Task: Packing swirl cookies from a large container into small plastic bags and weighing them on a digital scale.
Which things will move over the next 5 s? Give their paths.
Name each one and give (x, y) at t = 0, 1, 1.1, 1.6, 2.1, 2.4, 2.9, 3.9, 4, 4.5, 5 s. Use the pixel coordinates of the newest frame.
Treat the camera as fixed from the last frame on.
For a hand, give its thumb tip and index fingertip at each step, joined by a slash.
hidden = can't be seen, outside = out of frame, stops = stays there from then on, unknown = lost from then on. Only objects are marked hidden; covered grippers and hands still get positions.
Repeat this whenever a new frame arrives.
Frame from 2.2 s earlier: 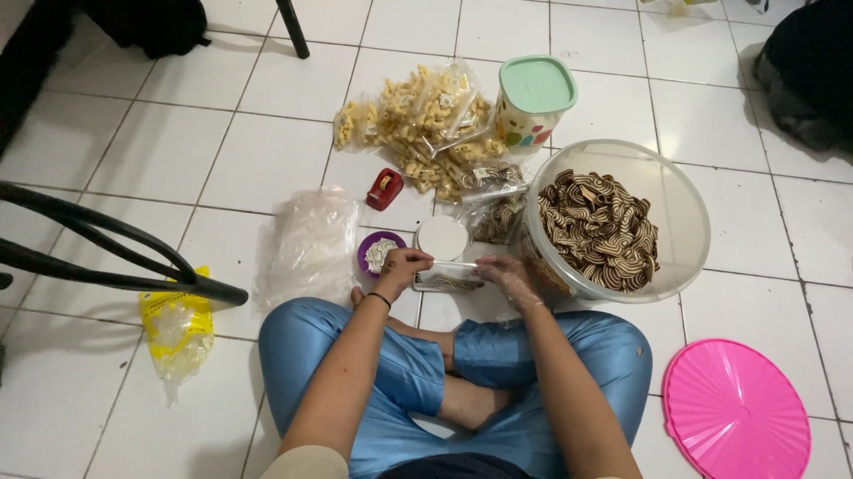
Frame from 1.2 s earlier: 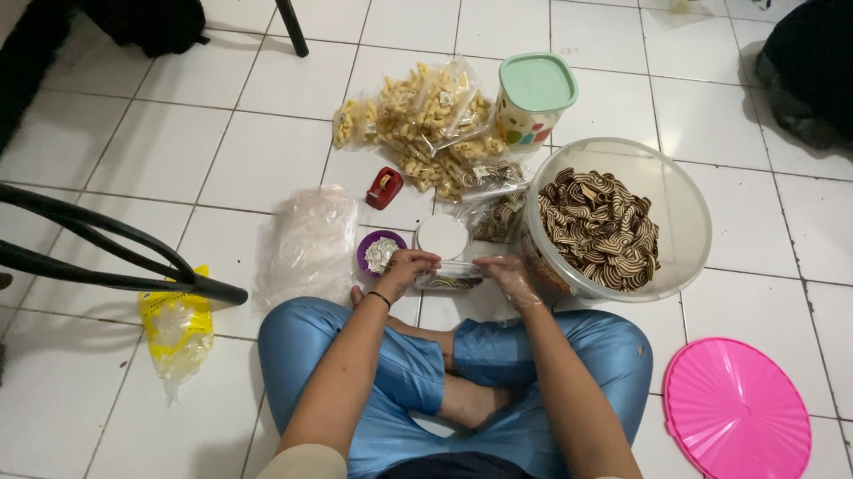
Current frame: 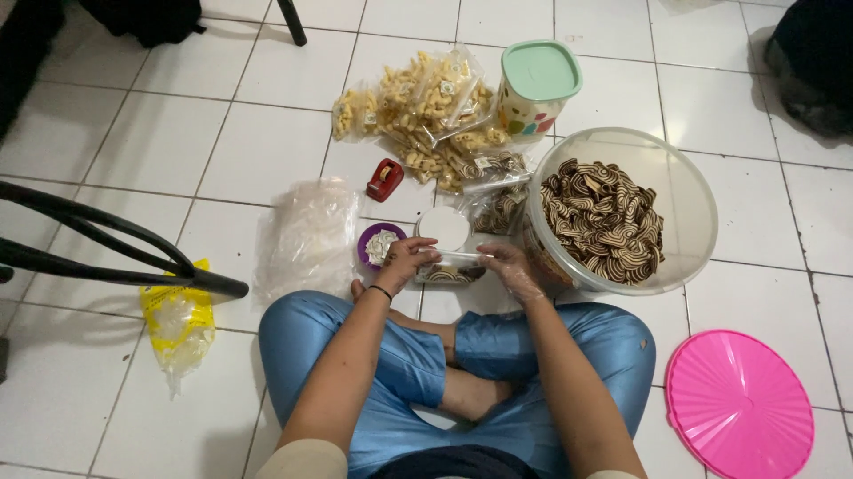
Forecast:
left hand: (436, 255)/(436, 241) (431, 253)/(430, 242) (430, 254)/(431, 246) (432, 255)/(431, 247) (428, 250)/(428, 243) (428, 246)/(429, 241) (382, 200)/(369, 196) (379, 220)/(378, 219) (379, 218)/(381, 217) (415, 213)/(395, 192) (446, 267)/(431, 238)
right hand: (480, 258)/(479, 249) (479, 258)/(480, 255) (479, 256)/(481, 253) (474, 261)/(476, 254) (463, 260)/(466, 258) (460, 258)/(463, 257) (466, 259)/(466, 261) (467, 262)/(468, 263) (467, 261)/(469, 262) (465, 258)/(467, 258) (468, 267)/(469, 266)

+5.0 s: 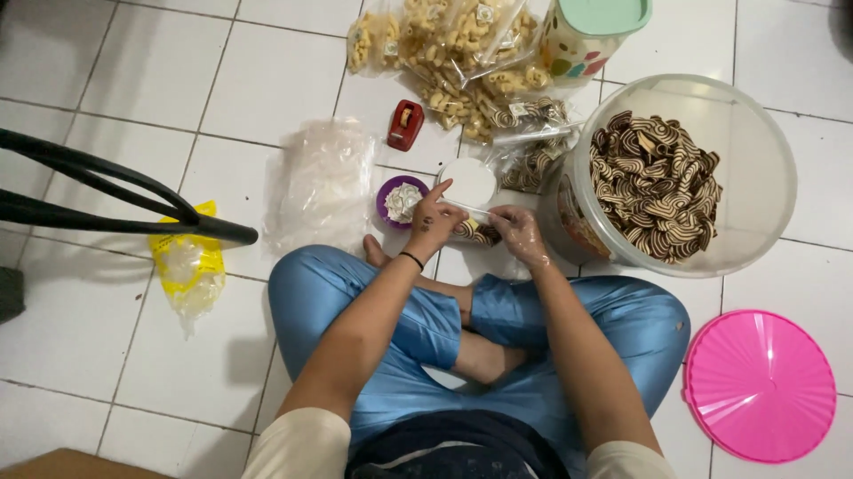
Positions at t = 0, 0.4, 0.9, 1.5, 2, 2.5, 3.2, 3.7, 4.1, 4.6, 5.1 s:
small clear bag of swirl cookies: (475, 228) (475, 231) (476, 232) (477, 234) (475, 236) (470, 241) (469, 228) (477, 217) (529, 80) (534, 112) (544, 98)
left hand: (464, 217)/(450, 182) (463, 214)/(444, 183) (464, 213)/(438, 186) (466, 215)/(468, 212) (469, 221)/(464, 231) (468, 222)/(469, 228) (449, 208)/(453, 212) (470, 204)/(469, 207) (450, 172)/(437, 155) (448, 172)/(432, 159) (411, 200)/(411, 193)
right hand: (488, 217)/(488, 216) (488, 220)/(486, 217) (488, 222)/(485, 218) (488, 222)/(486, 219) (489, 232)/(484, 225) (483, 233)/(480, 229) (501, 218)/(502, 222) (476, 199)/(479, 204) (522, 96)/(525, 103) (538, 118)/(535, 128) (414, 211)/(410, 196)

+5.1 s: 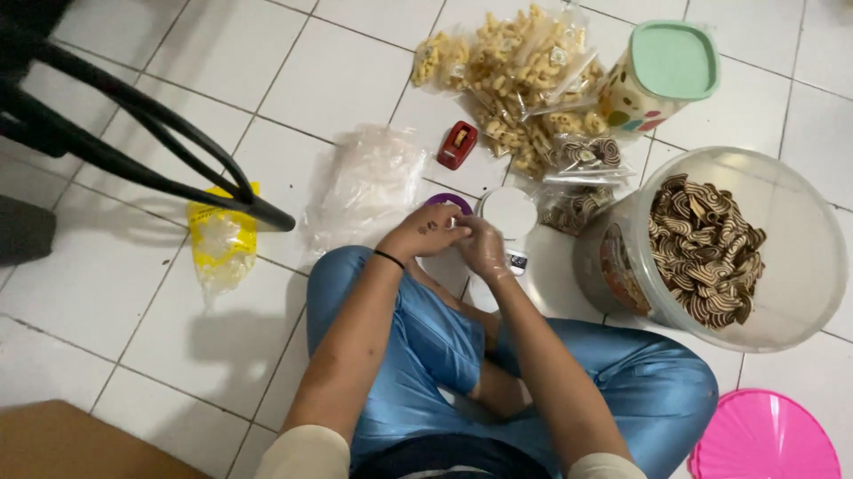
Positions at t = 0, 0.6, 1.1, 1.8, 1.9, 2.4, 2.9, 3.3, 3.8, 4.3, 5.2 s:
empty small clear plastic bag: hidden (371, 184) (364, 191) (438, 180) (469, 194) (544, 264) (550, 260) (567, 281) (554, 290) (554, 289) (566, 284)
left hand: (465, 230)/(463, 223) (343, 223)/(333, 213) (331, 228)/(324, 209) (400, 162)/(401, 165) (447, 175)/(444, 166) (509, 243)/(482, 213) (566, 299)/(551, 250) (577, 304)/(563, 268) (547, 284)/(540, 286) (549, 290)/(540, 292) (554, 283)/(558, 270)
right hand: (457, 239)/(456, 224) (368, 226)/(374, 227) (367, 224)/(370, 222) (455, 205)/(456, 184) (495, 225)/(495, 207) (568, 278)/(571, 280) (564, 271)/(566, 275) (556, 264)/(573, 289) (553, 285)/(566, 292) (554, 284)/(554, 290) (575, 294)/(575, 294)

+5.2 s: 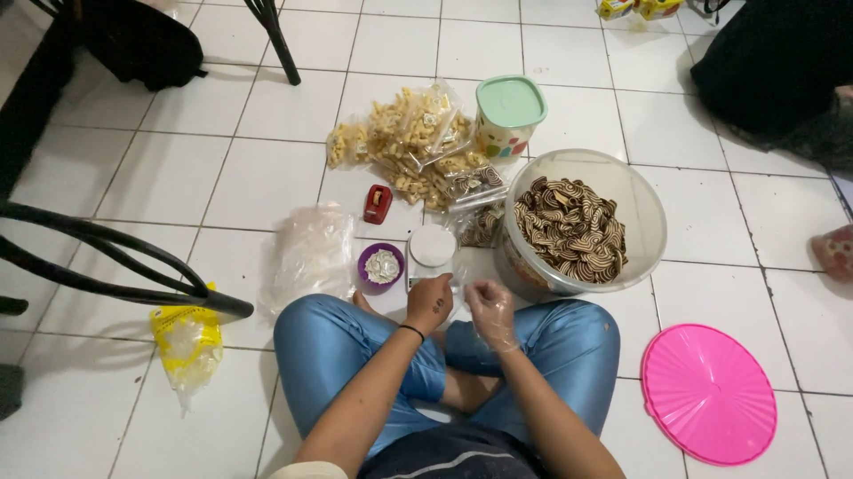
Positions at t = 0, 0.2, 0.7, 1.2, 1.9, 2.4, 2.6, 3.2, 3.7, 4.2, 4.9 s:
empty small clear plastic bag: (460, 285) (466, 281) (470, 291) (467, 290) (443, 292) (446, 299) (444, 299) (449, 305) (448, 301) (453, 293) (456, 292)
left hand: (445, 283)/(448, 274) (457, 287)/(462, 276) (463, 287)/(470, 278) (479, 299)/(481, 300) (432, 260)/(421, 265) (441, 282)/(443, 284) (441, 274)/(446, 284) (443, 270)/(443, 279) (437, 275)/(440, 279) (439, 273)/(444, 281) (431, 274)/(438, 280)
right hand: (466, 289)/(468, 290) (468, 297)/(463, 285) (460, 316)/(458, 303) (453, 300)/(454, 289) (443, 306)/(446, 278) (434, 314)/(433, 301) (434, 313)/(431, 303) (438, 323)/(434, 290) (429, 307)/(429, 290) (443, 297)/(438, 290) (461, 301)/(456, 289)

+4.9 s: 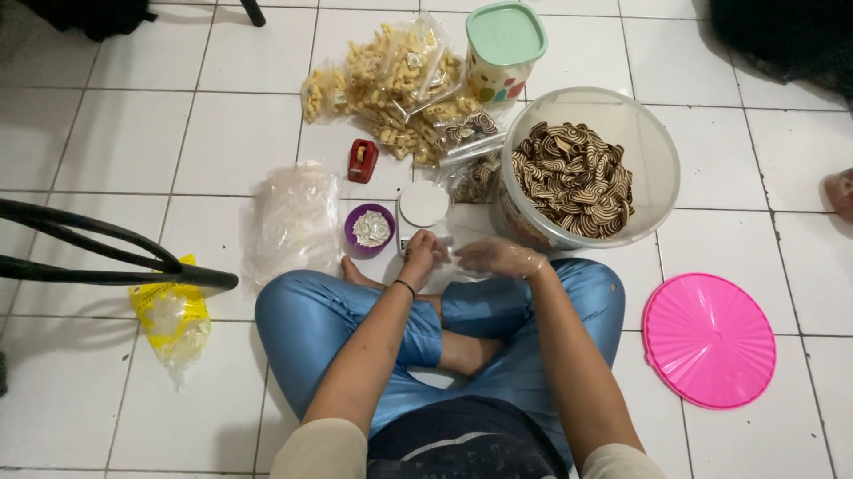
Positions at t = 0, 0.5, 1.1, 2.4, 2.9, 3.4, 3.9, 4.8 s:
empty small clear plastic bag: (457, 254) (458, 251) (459, 252) (451, 247) (418, 252) (418, 251) (428, 248) (443, 262)
handful of swirl cookies: hidden hidden hidden hidden hidden (546, 194) (555, 173) (446, 227)
left hand: (429, 235)/(437, 241) (430, 233)/(439, 241) (437, 237)/(450, 241) (431, 241)/(438, 245) (435, 244)/(437, 243) (432, 244)/(437, 250) (447, 264)/(431, 233) (437, 247)/(444, 252)
right hand: (464, 266)/(457, 253) (470, 260)/(461, 248) (474, 267)/(464, 248) (541, 223)/(525, 183) (540, 211)/(537, 210) (539, 209)/(538, 205) (553, 177)/(558, 164) (450, 222)/(448, 215)

